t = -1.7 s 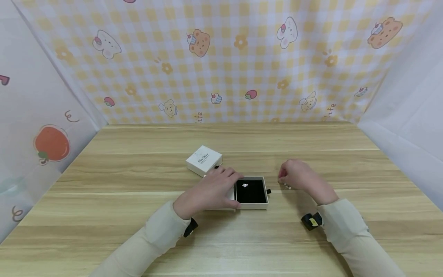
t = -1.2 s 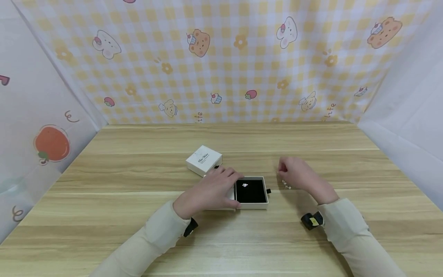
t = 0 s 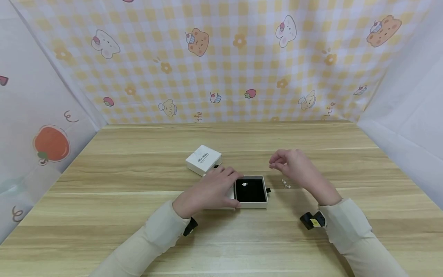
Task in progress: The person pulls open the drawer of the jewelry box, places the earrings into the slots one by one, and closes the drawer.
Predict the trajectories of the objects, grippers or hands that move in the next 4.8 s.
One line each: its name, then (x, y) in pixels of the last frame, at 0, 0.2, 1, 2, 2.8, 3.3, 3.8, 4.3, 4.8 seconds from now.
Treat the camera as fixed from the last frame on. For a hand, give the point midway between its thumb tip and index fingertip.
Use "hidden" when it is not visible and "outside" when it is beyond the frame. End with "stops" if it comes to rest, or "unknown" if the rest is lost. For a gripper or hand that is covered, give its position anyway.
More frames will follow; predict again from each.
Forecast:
small silver earring: hidden hidden (280, 163) (252, 188) (248, 196) (246, 194) stops
right hand: (270, 167) (270, 167) (267, 169) (252, 188) (247, 196) stops

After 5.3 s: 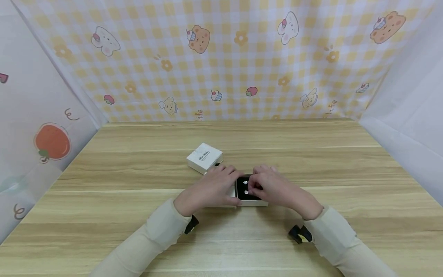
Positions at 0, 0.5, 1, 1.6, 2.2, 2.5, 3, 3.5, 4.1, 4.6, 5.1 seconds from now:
right hand: (248, 195) (248, 197) (248, 196) (249, 195) (249, 195) (251, 190) (257, 186) (256, 189) (255, 191) (254, 190) (251, 190)

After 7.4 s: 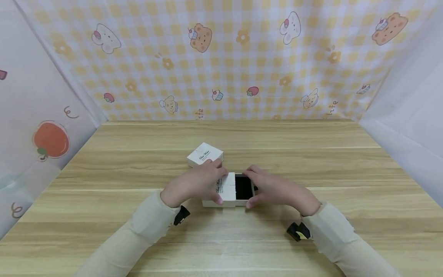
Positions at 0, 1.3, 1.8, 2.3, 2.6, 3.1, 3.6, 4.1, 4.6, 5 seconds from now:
right hand: (241, 189) (237, 185) (245, 189) (240, 190) (238, 191) (233, 190) (229, 189) (233, 179) (229, 186) (231, 186)

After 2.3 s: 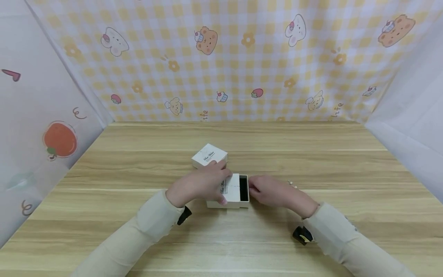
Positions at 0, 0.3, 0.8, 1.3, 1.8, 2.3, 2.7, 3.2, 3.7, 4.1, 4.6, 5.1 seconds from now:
white jewelry box with drawer: (229, 190) (228, 190) (226, 190) (226, 190) (225, 190) (226, 190) (227, 190) (233, 191) (237, 188) (239, 188) (238, 188) (244, 187)
left hand: (226, 192) (227, 192) (226, 192) (227, 192) (227, 191) (227, 191) (228, 191) (232, 190) (229, 190) (233, 202) (235, 200) (240, 195)
right hand: (244, 191) (243, 192) (237, 191) (234, 190) (238, 180) (233, 186) (236, 187) (245, 188) (251, 191) (255, 193) (255, 192) (261, 194)

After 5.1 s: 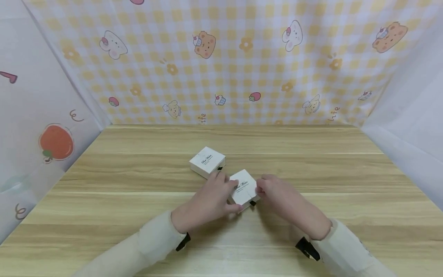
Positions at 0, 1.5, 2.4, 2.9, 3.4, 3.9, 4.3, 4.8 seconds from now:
white jewelry box with drawer: (242, 189) (259, 171) (263, 162) stops
left hand: (238, 198) (250, 176) (254, 164) (255, 161) (253, 164) (250, 155) (228, 153) (209, 162)
right hand: (258, 196) (274, 179) (276, 168) (276, 165) (277, 164) (270, 159) (243, 153) (217, 163)

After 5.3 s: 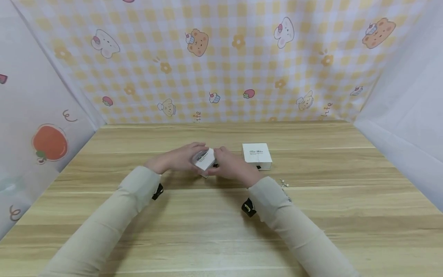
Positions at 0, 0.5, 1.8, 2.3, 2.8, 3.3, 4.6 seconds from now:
white jewelry box with drawer: (204, 160) (203, 159) (209, 170) (213, 176) (216, 183) (219, 189) (221, 194)
left hand: (203, 160) (202, 160) (208, 174) (212, 182) (217, 188) (221, 194) (221, 201)
right hand: (205, 163) (205, 165) (214, 172) (217, 178) (222, 185) (223, 191) (234, 194)

